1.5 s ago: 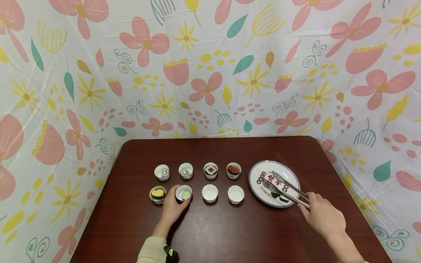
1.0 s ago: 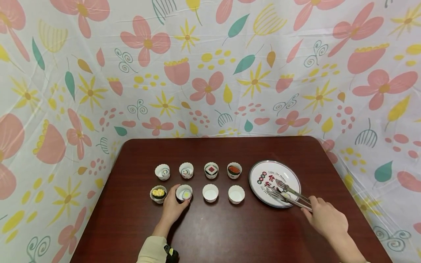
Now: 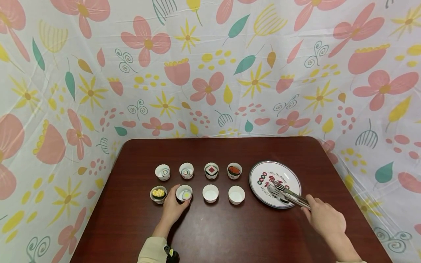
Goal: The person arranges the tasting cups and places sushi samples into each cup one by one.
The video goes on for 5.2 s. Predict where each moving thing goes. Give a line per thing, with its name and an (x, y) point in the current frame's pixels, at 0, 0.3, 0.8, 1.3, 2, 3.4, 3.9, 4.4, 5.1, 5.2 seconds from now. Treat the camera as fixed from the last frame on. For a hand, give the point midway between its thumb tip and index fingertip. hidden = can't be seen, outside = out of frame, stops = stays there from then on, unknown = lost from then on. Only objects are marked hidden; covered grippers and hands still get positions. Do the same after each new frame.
metal serving tongs: (291, 196) (289, 193) (289, 192) (289, 192) (287, 191) (275, 184) (262, 183) (246, 186) (228, 192) (228, 192)
dark seaweed-wrapped sushi piece: (276, 189) (274, 187) (274, 185) (273, 184) (272, 183) (260, 177) (246, 176) (230, 180) (213, 187) (212, 189)
left hand: (191, 193) (191, 193) (192, 191) (203, 188) (219, 192) stops
right hand: (312, 205) (310, 204) (311, 203) (312, 202) (309, 201) (298, 195) (283, 191) (266, 192) (251, 197) (250, 197)

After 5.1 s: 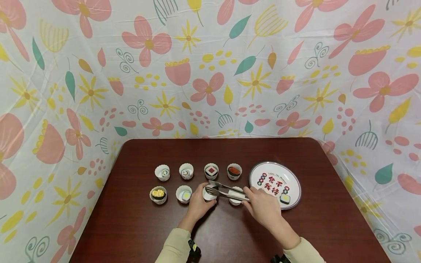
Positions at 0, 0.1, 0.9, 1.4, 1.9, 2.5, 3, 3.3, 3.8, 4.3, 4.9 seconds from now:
metal serving tongs: (228, 192) (228, 192) (228, 191) (237, 190) (251, 188) (275, 189) (291, 194) (296, 198) (302, 203) stops
right hand: (251, 197) (250, 197) (249, 197) (258, 196) (272, 196) (298, 199) (313, 207) (320, 212) (327, 218) stops

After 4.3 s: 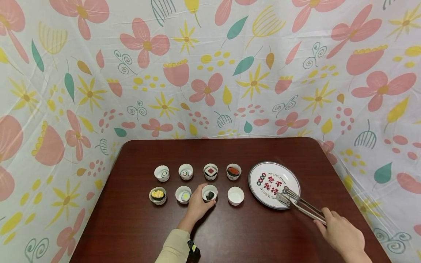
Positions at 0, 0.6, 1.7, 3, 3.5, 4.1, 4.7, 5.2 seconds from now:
metal serving tongs: (303, 205) (303, 204) (303, 202) (298, 197) (293, 194) (281, 190) (267, 193) (258, 196)
sushi roll with yellow-green center: (284, 197) (285, 196) (285, 193) (280, 187) (275, 184) (264, 181) (250, 184) (239, 189)
left hand: (218, 193) (218, 192) (228, 188) (244, 196) (243, 195) stops
right hand: (327, 219) (326, 218) (326, 215) (321, 210) (315, 207) (304, 204) (290, 202) (281, 204)

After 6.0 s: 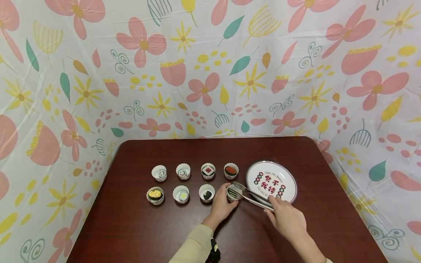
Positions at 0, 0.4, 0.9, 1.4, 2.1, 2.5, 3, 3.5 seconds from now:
metal serving tongs: (252, 197) (257, 192) (267, 191) (278, 192) (288, 195) stops
right hand: (275, 206) (280, 203) (289, 203) (299, 205) (308, 211) (308, 213) stops

